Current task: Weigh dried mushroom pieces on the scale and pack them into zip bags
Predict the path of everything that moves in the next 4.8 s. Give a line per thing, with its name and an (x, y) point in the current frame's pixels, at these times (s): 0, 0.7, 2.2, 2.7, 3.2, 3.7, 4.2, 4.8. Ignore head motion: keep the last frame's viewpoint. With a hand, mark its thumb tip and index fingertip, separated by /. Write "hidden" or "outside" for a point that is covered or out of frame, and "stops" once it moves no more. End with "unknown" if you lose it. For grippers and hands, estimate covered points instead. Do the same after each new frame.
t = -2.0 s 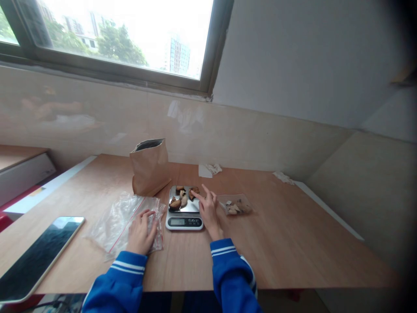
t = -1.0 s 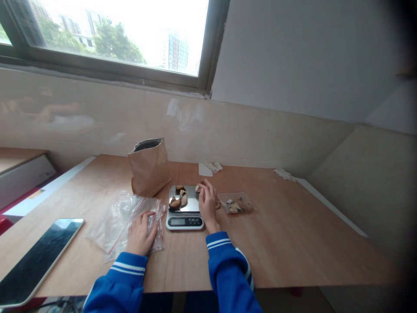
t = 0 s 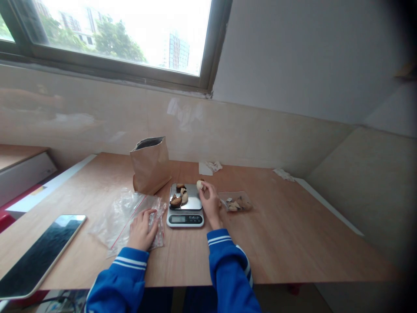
broad pale mushroom piece with dark edge: (200, 185) (191, 193) stops
left hand: (157, 220)/(155, 212) (157, 220)/(156, 212) (152, 219)/(156, 213) (147, 224)/(155, 214) (153, 224)/(152, 213) stops
right hand: (202, 191)/(202, 184) (214, 193)/(208, 191) (213, 195)/(206, 195) (209, 194)/(203, 194) (184, 182)/(184, 182) (177, 183)/(178, 181) (179, 186)/(179, 187) (190, 188)/(189, 190)

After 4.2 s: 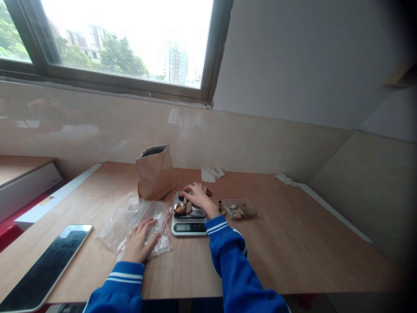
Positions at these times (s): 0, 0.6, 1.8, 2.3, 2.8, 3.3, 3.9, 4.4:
clear zip bag with red seal: (150, 225) (150, 225) (150, 225) (150, 225) (152, 226) (156, 220) (164, 225) (146, 227)
pale oblong mushroom piece: (188, 206) (194, 199) (218, 215) stops
narrow brown mushroom slice: (222, 208) hidden hidden (193, 211) stops
left hand: (157, 232)/(156, 222) (157, 232)/(156, 222) (158, 232)/(156, 222) (157, 232)/(156, 222) (155, 228)/(154, 223) (156, 224)/(150, 209) (152, 225)/(157, 217) (126, 226)/(127, 223)
right hand: (183, 193)/(183, 194) (195, 196)/(194, 197) (214, 201)/(209, 195) (202, 207)/(194, 200) (213, 215)/(210, 208) (216, 213)/(213, 207) (184, 220)/(184, 225) (210, 190)/(205, 189)

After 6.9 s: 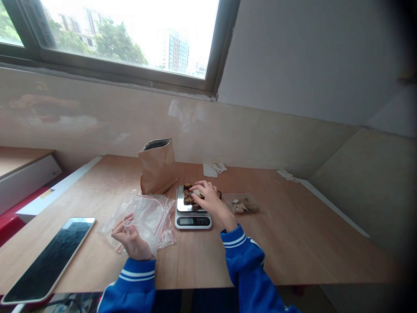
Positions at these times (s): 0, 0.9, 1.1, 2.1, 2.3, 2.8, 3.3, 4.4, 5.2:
round brown mushroom piece: (218, 195) (218, 195) (218, 195) (218, 195) (218, 195) (218, 195) (217, 196) (182, 200) (182, 200)
curved dark brown mushroom piece: (188, 195) (189, 198) (189, 198) (189, 198) (190, 195) (217, 177) (222, 188) stops
left hand: (132, 225)/(128, 226) (135, 223)/(132, 223) (136, 222)/(133, 220) (137, 221)/(134, 219) (136, 220)/(133, 219) (136, 220)/(131, 221) (137, 220)/(132, 222) (136, 220)/(132, 220) (140, 217)/(133, 219)
right hand: (195, 194)/(191, 192) (226, 207)/(222, 203) (227, 208)/(222, 203) (206, 199)/(203, 197) (186, 197)/(191, 193) (218, 182)/(218, 182) (217, 197)/(216, 192) (219, 196)/(214, 194) (224, 208)/(220, 203)

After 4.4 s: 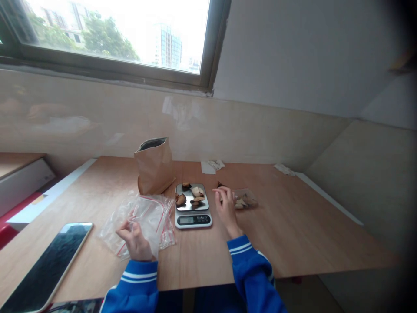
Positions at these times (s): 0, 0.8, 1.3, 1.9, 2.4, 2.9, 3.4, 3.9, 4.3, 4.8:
clear zip bag with red seal: (149, 222) (150, 220) (149, 220) (151, 222) (152, 223) (151, 222) (152, 223) (151, 222) (150, 221) (158, 221)
round brown mushroom piece: (180, 200) (180, 200) (180, 200) (180, 200) (178, 201) (223, 207) (219, 208) stops
pale oblong mushroom piece: hidden hidden (222, 203) (192, 199) hidden hidden hidden (187, 196) (188, 202) (188, 202)
left hand: (135, 222)/(131, 223) (138, 219)/(132, 221) (137, 220)/(130, 221) (137, 220)/(135, 217) (139, 219)/(137, 216) (138, 219)/(137, 217) (140, 219)/(137, 217) (137, 220)/(135, 218) (136, 219)/(132, 219) unknown
right hand: (218, 194)/(213, 192) (223, 205)/(219, 201) (222, 204)/(219, 198) (190, 199)/(189, 197) (180, 200)/(178, 197) (227, 206)/(228, 208) (190, 191)/(185, 190) (199, 198)/(196, 194) (219, 225)/(211, 222) (210, 229)/(202, 227)

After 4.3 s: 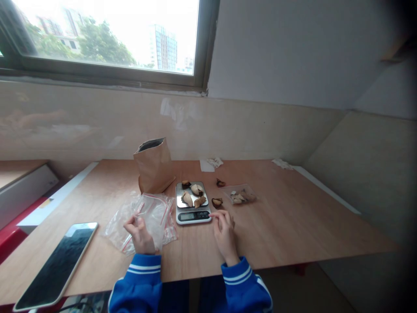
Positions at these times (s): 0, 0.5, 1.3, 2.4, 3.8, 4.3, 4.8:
clear zip bag with red seal: (152, 219) (160, 218) (173, 216) (173, 210) (174, 212) (177, 212) (178, 216)
pale oblong mushroom piece: (187, 199) (187, 199) (187, 199) hidden (178, 207) (171, 218) (171, 222)
broad pale mushroom piece with dark edge: (196, 190) (196, 190) (196, 190) (196, 190) hidden (196, 190) (182, 215)
narrow brown mushroom slice: (199, 201) (199, 201) (199, 201) (203, 186) hidden hidden hidden
right hand: (218, 220)/(211, 217) (210, 223)/(202, 222) (217, 214)/(207, 212) (205, 190)/(207, 186) (188, 201)/(181, 188) (196, 194)/(194, 185) (195, 187)/(189, 184)

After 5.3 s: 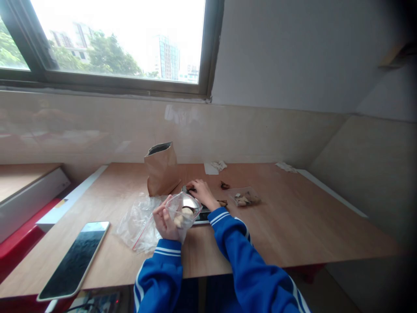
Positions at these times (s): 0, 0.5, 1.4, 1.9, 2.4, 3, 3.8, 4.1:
clear zip bag with red seal: (180, 215) (174, 214) (195, 213) (202, 221) stops
small dark mushroom piece: (190, 188) (169, 205) (186, 215) (193, 229) stops
pale oblong mushroom piece: (177, 220) (174, 220) (204, 218) (213, 222) stops
broad pale mushroom piece with dark edge: (186, 212) (183, 209) (194, 213) (201, 220) stops
narrow brown mushroom slice: hidden hidden (196, 221) (210, 232) (205, 232) stops
right hand: (192, 190)/(188, 186) (184, 195)/(181, 190) (212, 208)/(204, 205) (226, 207)/(214, 205) (219, 210)/(216, 211) (220, 212)/(214, 209) (226, 210)/(221, 209) (225, 210)/(221, 210)

